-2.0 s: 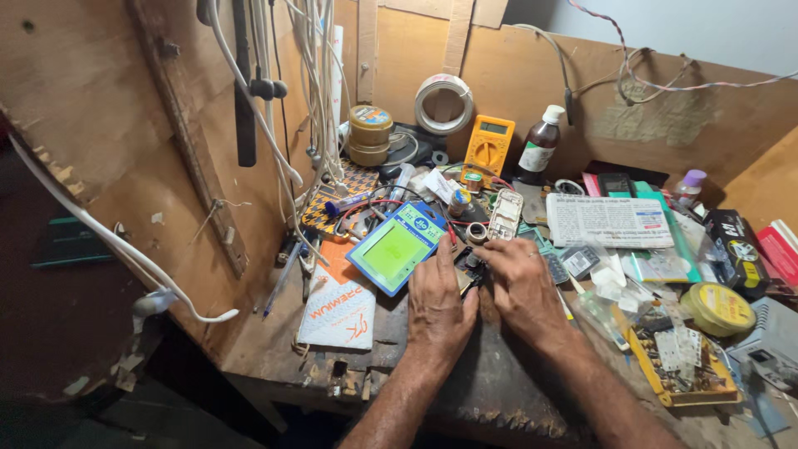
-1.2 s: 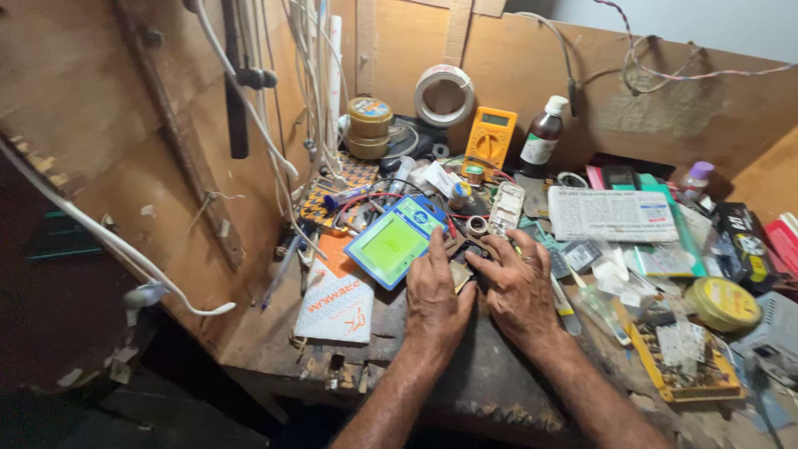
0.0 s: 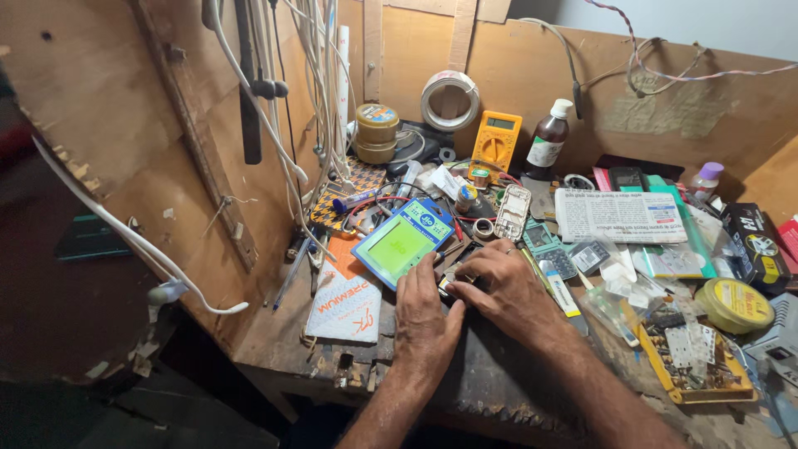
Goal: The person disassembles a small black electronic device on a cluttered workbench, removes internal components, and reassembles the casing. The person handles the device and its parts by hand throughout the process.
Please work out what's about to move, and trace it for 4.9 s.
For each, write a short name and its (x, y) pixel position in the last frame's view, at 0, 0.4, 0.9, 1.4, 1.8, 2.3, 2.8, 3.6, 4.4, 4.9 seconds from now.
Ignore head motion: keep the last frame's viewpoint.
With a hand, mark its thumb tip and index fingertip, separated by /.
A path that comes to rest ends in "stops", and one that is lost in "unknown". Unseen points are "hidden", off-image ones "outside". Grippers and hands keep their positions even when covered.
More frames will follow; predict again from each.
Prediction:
small black opened mobile phone: (459, 279) (454, 279) (464, 272) (463, 271) (463, 271) (463, 270) (462, 271) (463, 271) (462, 271) (473, 258)
left hand: (460, 305)/(431, 253) (460, 302)/(431, 252) (463, 302)/(429, 252) (465, 300)/(431, 251) (465, 301)/(431, 250) (464, 299)/(431, 252) (463, 299)/(431, 254) (463, 300)/(430, 254) (465, 298)/(431, 253) (481, 264)/(456, 216)
right hand: (454, 290)/(460, 277) (454, 282)/(460, 267) (506, 251)/(503, 241) (491, 249)/(488, 243) (486, 249)/(482, 242) (483, 239)/(481, 236) stops

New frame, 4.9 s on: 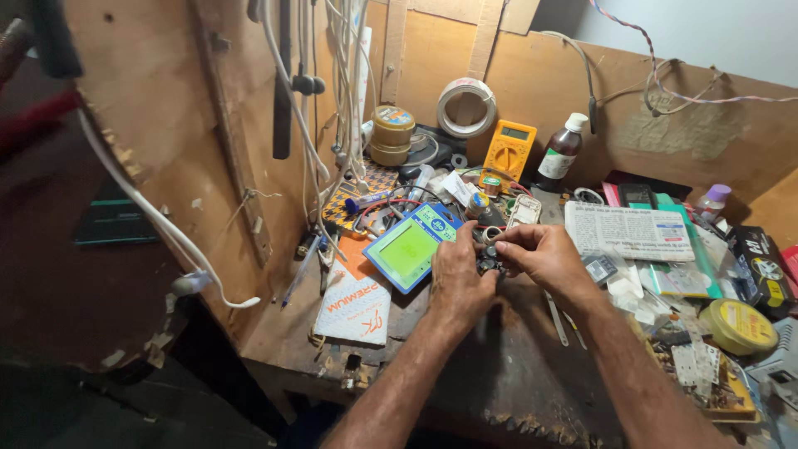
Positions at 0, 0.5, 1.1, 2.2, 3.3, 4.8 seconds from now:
small round black speaker: (491, 251) (495, 254) (484, 260) (481, 262) (480, 263) (485, 260)
left hand: (493, 273)/(470, 223) (477, 266)/(470, 230) (474, 272)/(468, 241) (485, 297)/(456, 244) stops
right hand: (498, 246)/(493, 244) (502, 249)/(501, 246) (492, 257)/(492, 249) (489, 258)/(490, 250) (499, 268)/(482, 253) (512, 282)/(501, 237)

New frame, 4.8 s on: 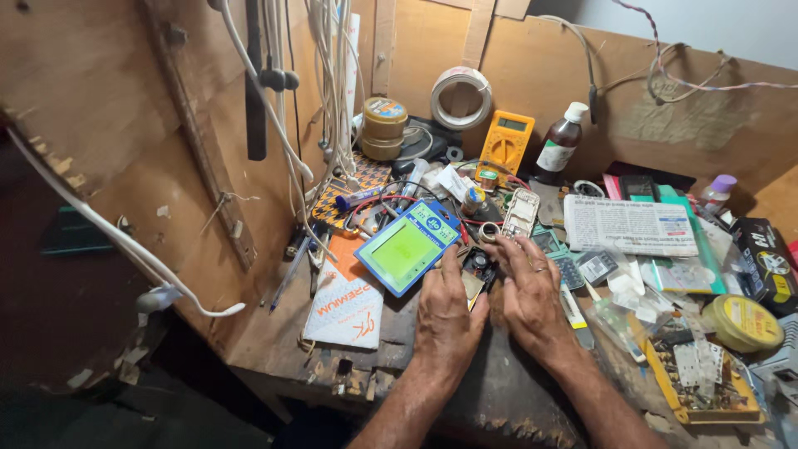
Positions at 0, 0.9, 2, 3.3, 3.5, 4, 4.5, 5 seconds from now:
small black opened mobile phone: (475, 276) (474, 279) (471, 282) (465, 287) (468, 287) (465, 288) (462, 291) (457, 295)
left hand: (483, 298)/(449, 242) (484, 299)/(449, 242) (479, 316)/(436, 252) (472, 318)/(436, 258) (473, 319)/(437, 259) (471, 318)/(435, 259) stops
right hand: (510, 283)/(498, 236) (498, 293)/(480, 260) (487, 293)/(487, 281) (476, 270)/(486, 262) (481, 273)/(492, 267) (471, 267)/(486, 263) (471, 275)/(471, 267) (455, 298)/(465, 286)

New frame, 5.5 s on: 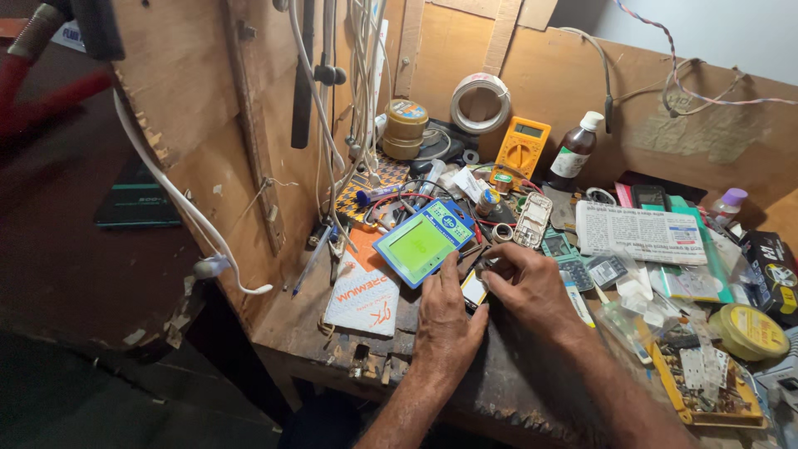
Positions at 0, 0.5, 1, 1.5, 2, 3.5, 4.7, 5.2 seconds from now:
right hand: (486, 275)/(488, 258) (508, 254)/(503, 247) (477, 290)/(481, 271) (495, 261)/(483, 240) (508, 247)/(497, 242) (507, 275)/(494, 252) stops

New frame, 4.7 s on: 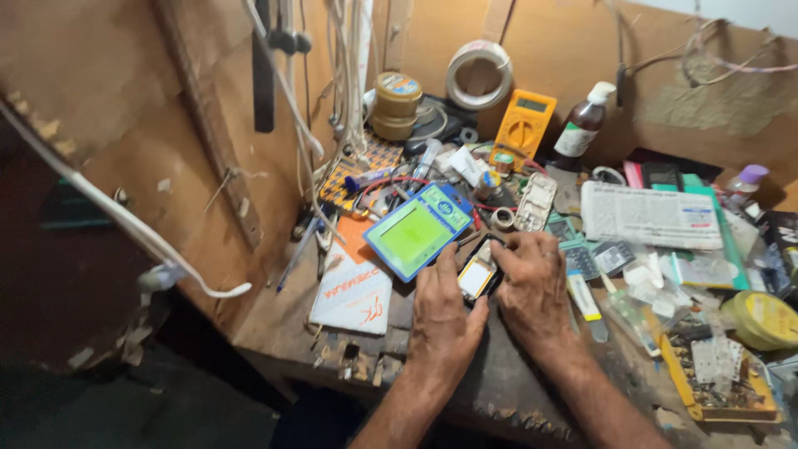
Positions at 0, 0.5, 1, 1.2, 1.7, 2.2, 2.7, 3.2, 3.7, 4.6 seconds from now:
right hand: (504, 269)/(495, 245) (504, 274)/(491, 246) (504, 272)/(492, 246) (501, 272)/(491, 244) (528, 271)/(512, 237) (507, 271)/(494, 246) (510, 271)/(494, 247) (540, 267)/(521, 241) (522, 269)/(512, 241) (520, 271)/(506, 242)

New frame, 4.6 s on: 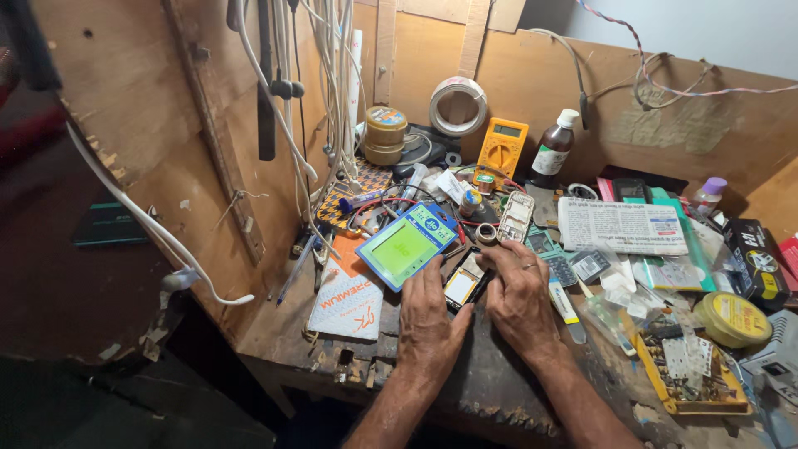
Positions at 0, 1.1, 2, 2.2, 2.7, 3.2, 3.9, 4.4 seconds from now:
small black opened mobile phone: (466, 279) (477, 274) (480, 274) (478, 275) (479, 274) (485, 271) (484, 275) (479, 275)
left hand: (469, 309)/(439, 254) (474, 301)/(442, 268) (474, 302)/(443, 266) (477, 307)/(443, 270) (474, 304)/(448, 277) (478, 272)/(452, 255) (475, 246)/(461, 240) (486, 296)/(467, 256)
right hand: (500, 276)/(486, 250) (510, 276)/(500, 254) (512, 276)/(502, 253) (512, 275)/(502, 254) (512, 276)/(502, 253) (513, 276)/(502, 253) (531, 273)/(525, 244) (512, 276)/(500, 248)

